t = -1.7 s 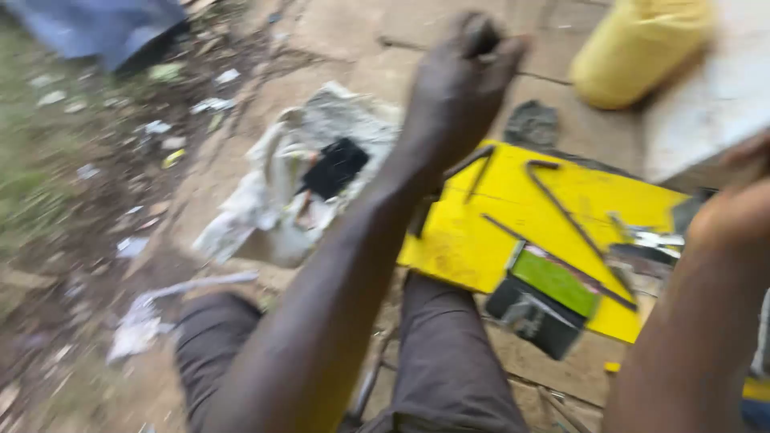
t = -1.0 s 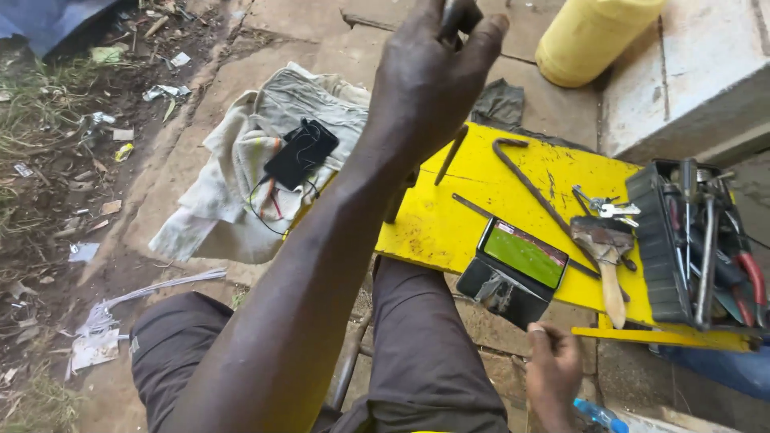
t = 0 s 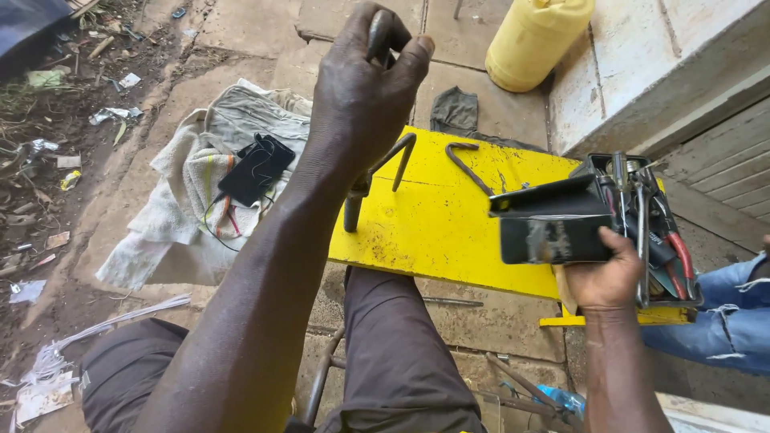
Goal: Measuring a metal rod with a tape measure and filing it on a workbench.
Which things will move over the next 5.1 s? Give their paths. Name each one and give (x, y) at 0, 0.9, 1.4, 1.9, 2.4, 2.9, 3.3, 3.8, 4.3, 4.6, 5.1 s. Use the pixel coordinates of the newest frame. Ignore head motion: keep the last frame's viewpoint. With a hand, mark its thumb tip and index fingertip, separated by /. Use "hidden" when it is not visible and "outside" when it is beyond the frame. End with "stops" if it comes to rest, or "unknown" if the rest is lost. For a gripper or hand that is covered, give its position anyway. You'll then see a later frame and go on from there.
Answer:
threaded metal rod with hooked end and crank handle: (359, 186) (356, 185) (359, 178) (366, 170) (369, 180) (343, 178) (347, 180) (346, 172) (353, 190) (322, 173) (328, 169)
smartphone in black flip case: (551, 224) (633, 221) (629, 191) (748, 155) (748, 155) (748, 155) hidden hidden hidden hidden hidden
thin hacksaw blade: hidden hidden (566, 117) (701, 62) (574, 128) (511, 161) (495, 194) stops
left hand: (425, 42)/(406, 53) (415, 37)/(402, 50) (414, 35)/(395, 45) (419, 33)/(397, 46) (450, 45)/(426, 47) (393, 34)/(380, 42) (412, 33)/(397, 56) outside/(347, 26) (456, 89)/(446, 94) (323, 8)/(322, 26) (342, 18)/(343, 32)
right hand: (602, 232)/(589, 205) (685, 242)/(669, 186) (662, 225)/(655, 188) (599, 261)/(565, 251) (736, 30)/outside (462, 163)/(451, 168) unknown

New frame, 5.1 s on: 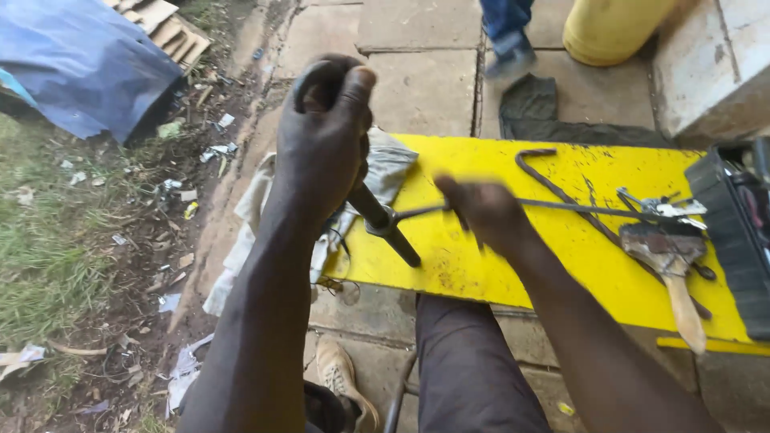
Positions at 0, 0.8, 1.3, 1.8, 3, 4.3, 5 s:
threaded metal rod with hooked end and crank handle: (375, 214) (406, 221) (404, 214) (383, 198) (413, 210) (410, 214) (400, 205)
left hand: (368, 76)/(370, 89) (429, 73)/(431, 92) (446, 75)/(449, 87) (365, 46)/(371, 63) (409, 55)/(412, 75) (433, 65)/(433, 82) (413, 60)/(419, 78)
right hand: (436, 178)/(458, 220) (343, 279)/(356, 253) (486, 203)/(480, 222) (462, 239)/(445, 239) (328, 296)/(322, 277) (373, 321)/(390, 338) (463, 227)/(445, 259)

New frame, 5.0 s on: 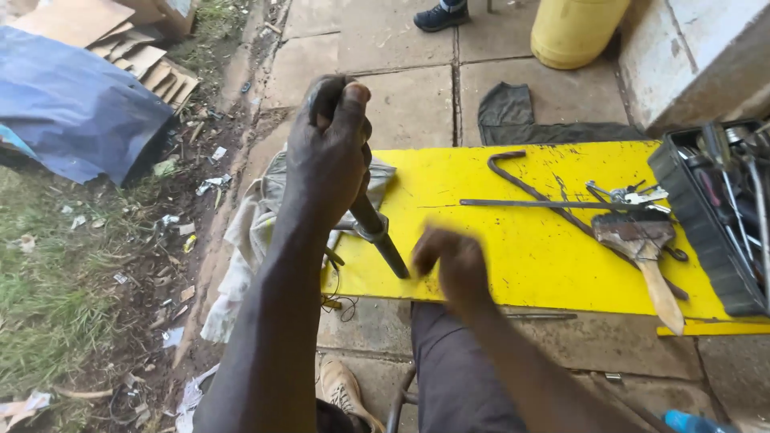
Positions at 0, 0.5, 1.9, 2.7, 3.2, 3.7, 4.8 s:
threaded metal rod with hooked end and crank handle: (367, 219) (372, 223) (365, 232) (367, 235) (383, 248) (373, 225) (362, 223)
left hand: (360, 91)/(368, 105) (355, 93)/(358, 111) (363, 107)/(368, 131) (342, 105)/(344, 114) (422, 150)/(423, 153) (341, 95)/(348, 109) (339, 103)/(346, 117)
right hand: (433, 235)/(418, 266) (307, 319)/(302, 333) (447, 208)/(445, 224) (282, 295)/(288, 294) (405, 172)/(398, 172) (340, 327)/(348, 337) (363, 338)/(388, 359)

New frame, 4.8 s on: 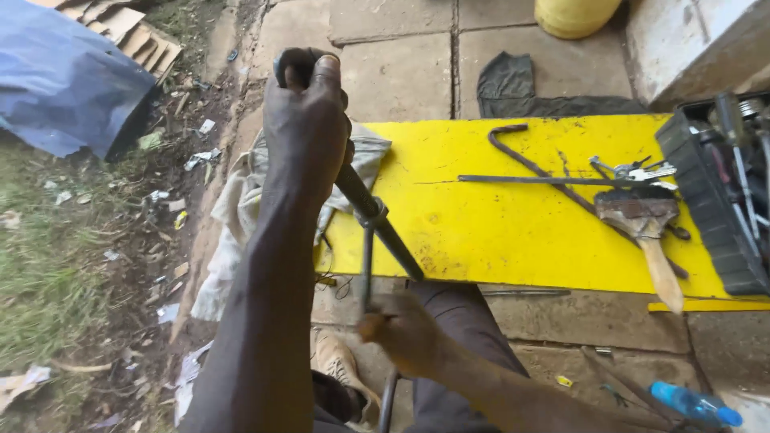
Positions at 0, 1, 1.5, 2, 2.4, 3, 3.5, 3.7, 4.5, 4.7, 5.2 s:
threaded metal rod with hooked end and crank handle: (363, 202) (449, 229) (459, 240) (442, 243) (415, 226) (409, 197) (434, 248) (467, 219) (410, 212) (404, 211) (401, 215)
left hand: (338, 68)/(346, 84) (563, 110)/(550, 100) (612, 136)/(608, 150) (497, 90)/(494, 115) (457, 97)/(441, 117) (400, 48)/(409, 66) (514, 168)/(502, 169) (539, 214)/(543, 224) (386, 40)/(392, 92) (431, 46)/(424, 85) (445, 74)/(438, 106)
right hand: (364, 324)/(390, 343) (503, 296)/(503, 324) (503, 139)/(489, 158) (374, 306)/(375, 280) (468, 258)/(490, 289) (450, 246)/(466, 269) (460, 133)/(441, 149) (462, 120)/(448, 146) (411, 299)/(437, 333) (466, 250)/(455, 279) (477, 149)/(473, 188)

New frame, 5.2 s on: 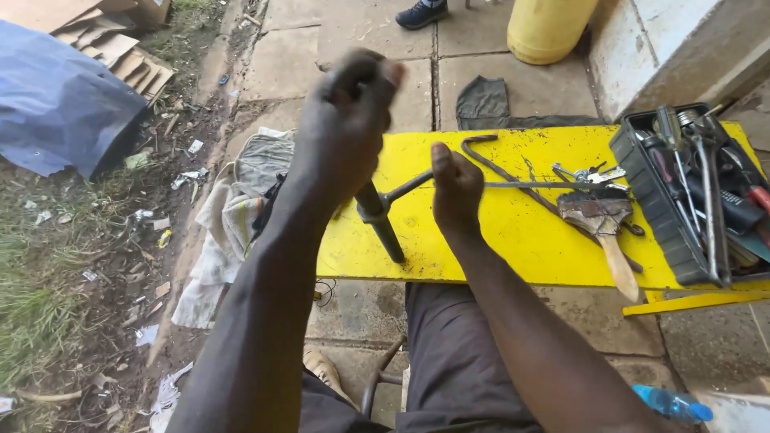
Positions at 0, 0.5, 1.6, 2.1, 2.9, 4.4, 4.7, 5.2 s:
threaded metal rod with hooked end and crank handle: (371, 202) (361, 211) (387, 236) (390, 211) (384, 226) (457, 177) (373, 220) (362, 203)
left hand: (400, 70)/(395, 98) (372, 84)/(366, 110) (446, 133)/(433, 145) (416, 75)/(418, 84) (415, 105)/(416, 111) (484, 204)/(469, 211) (450, 135)/(444, 146) (361, 56)/(375, 81)
right hand: (440, 146)/(440, 183) (443, 169)/(453, 204) (433, 149)/(421, 173) (472, 220)/(471, 256) (477, 211)/(471, 247) (468, 185)/(484, 174) (472, 163)/(477, 180) (381, 270)/(388, 308)

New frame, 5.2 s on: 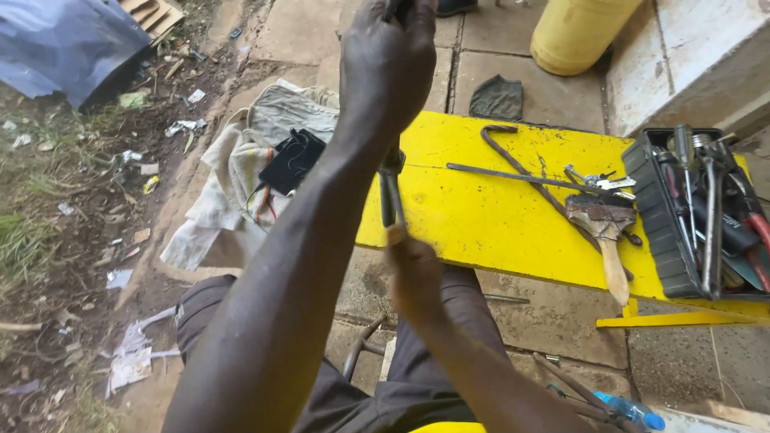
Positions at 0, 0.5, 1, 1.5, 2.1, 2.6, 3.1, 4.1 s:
threaded metal rod with hooked end and crank handle: (391, 160) (376, 158) (359, 146) (363, 150) (389, 155) (380, 143) (393, 160) (328, 239)
left hand: outside/(430, 31) (433, 27)/(434, 34) outside/(354, 15) (386, 5)/(384, 26) (460, 28)/(458, 39) outside/(392, 8) (482, 39)/(469, 55) (249, 150)/(259, 158)
right hand: (395, 233)/(394, 272) (441, 104)/(438, 142) (407, 208)/(404, 230) (444, 128)/(446, 165) (466, 137)/(463, 176) (367, 250)/(373, 268) (437, 86)/(408, 102) (413, 248)/(435, 265)

